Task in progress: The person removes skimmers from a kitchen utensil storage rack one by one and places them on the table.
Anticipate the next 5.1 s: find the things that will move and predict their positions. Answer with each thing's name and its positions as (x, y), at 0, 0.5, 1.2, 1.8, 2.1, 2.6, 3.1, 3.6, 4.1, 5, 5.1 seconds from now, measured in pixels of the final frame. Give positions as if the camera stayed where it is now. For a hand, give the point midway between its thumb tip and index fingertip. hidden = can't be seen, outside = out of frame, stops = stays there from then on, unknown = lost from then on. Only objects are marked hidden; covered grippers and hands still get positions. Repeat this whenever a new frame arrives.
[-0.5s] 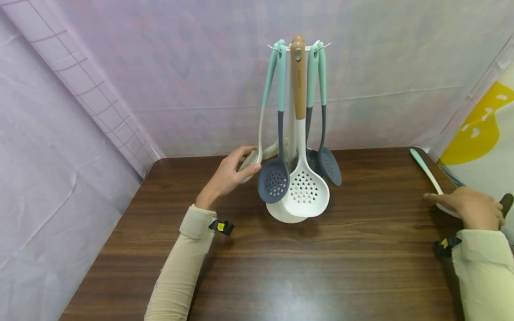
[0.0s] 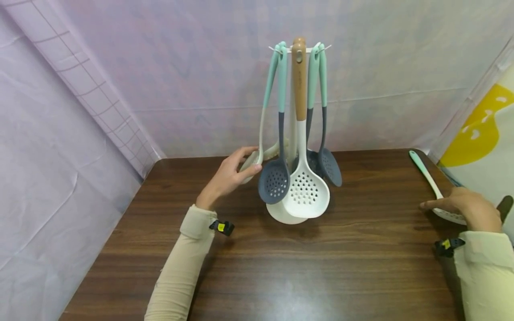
cream skimmer with mint handle: (262, 126) (262, 126) (263, 126) (262, 122) (256, 122) (235, 131) (207, 160) (182, 185) (164, 192) stops
left hand: (257, 157) (259, 157) (258, 155) (256, 153) (254, 153) (239, 158) (202, 182) (172, 199) (157, 205) stops
right hand: (437, 202) (434, 191) (395, 160) (324, 149) (320, 152) (320, 153) (318, 156) stops

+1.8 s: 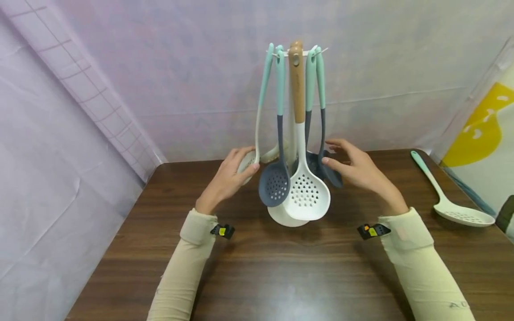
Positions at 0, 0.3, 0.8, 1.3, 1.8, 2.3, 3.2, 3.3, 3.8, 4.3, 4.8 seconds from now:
cream skimmer with mint handle: (258, 126) (253, 125) (231, 133) (201, 162) (175, 188) (160, 195) stops
gray skimmer with mint handle: (324, 129) (323, 129) (323, 129) (323, 129) (323, 128) (323, 128) (323, 129) (323, 128) (323, 129) (324, 128) (333, 125)
left hand: (255, 156) (254, 156) (239, 161) (202, 185) (173, 202) (159, 209) (158, 206) (159, 209) (162, 205) (173, 194) (189, 184)
right hand: (324, 150) (320, 154) (320, 155) (318, 158) (320, 157) (319, 158) (319, 159) (319, 159) (319, 160) (320, 159) (324, 157)

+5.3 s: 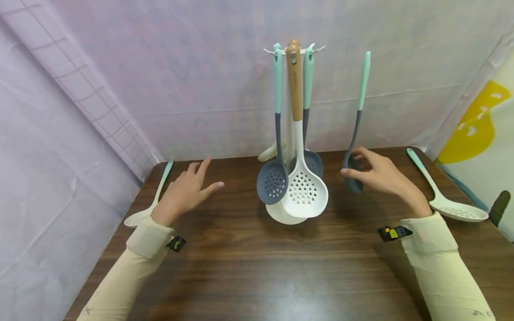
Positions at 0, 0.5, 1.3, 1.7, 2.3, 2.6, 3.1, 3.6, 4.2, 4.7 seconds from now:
gray skimmer with mint handle: (356, 131) (380, 146) (395, 167) (398, 171) (391, 176) (391, 178) (392, 179) (393, 180) (393, 179) (388, 168)
left hand: (216, 169) (252, 165) (282, 172) (282, 173) (282, 176) (282, 176) (281, 176) (279, 176) (276, 176) (273, 175)
right hand: (342, 162) (371, 175) (400, 186) (402, 191) (394, 189) (394, 189) (394, 189) (394, 191) (389, 187) (390, 174)

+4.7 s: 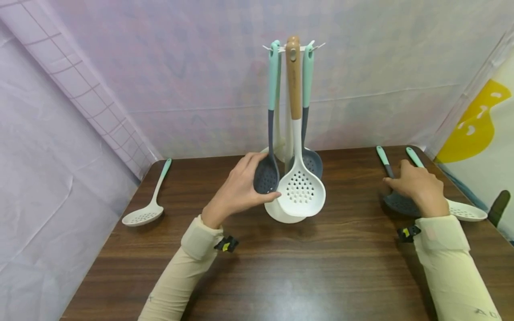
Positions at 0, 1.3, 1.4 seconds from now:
gray skimmer with mint handle: (271, 135) (210, 149) hidden
left hand: (272, 174) (216, 184) unknown
right hand: (390, 173) (332, 161) unknown

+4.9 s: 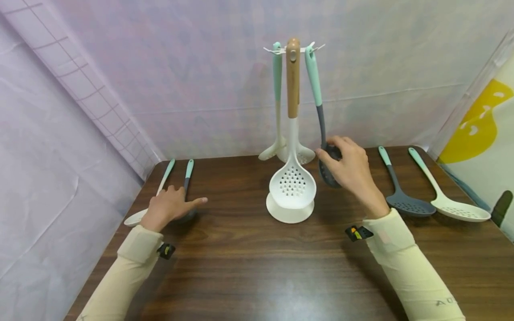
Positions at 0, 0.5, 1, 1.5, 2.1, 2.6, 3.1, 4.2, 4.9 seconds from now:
gray skimmer with mint handle: (322, 125) (328, 125) (344, 124) (359, 135) (360, 167) (363, 175) stops
left hand: (193, 196) (207, 187) (227, 184) (253, 176) (283, 164) (288, 161) (290, 160) (287, 152) (286, 157)
right hand: (317, 148) (320, 149) (334, 147) (349, 154) (354, 183) (360, 187) (360, 191) (360, 183) (360, 176)

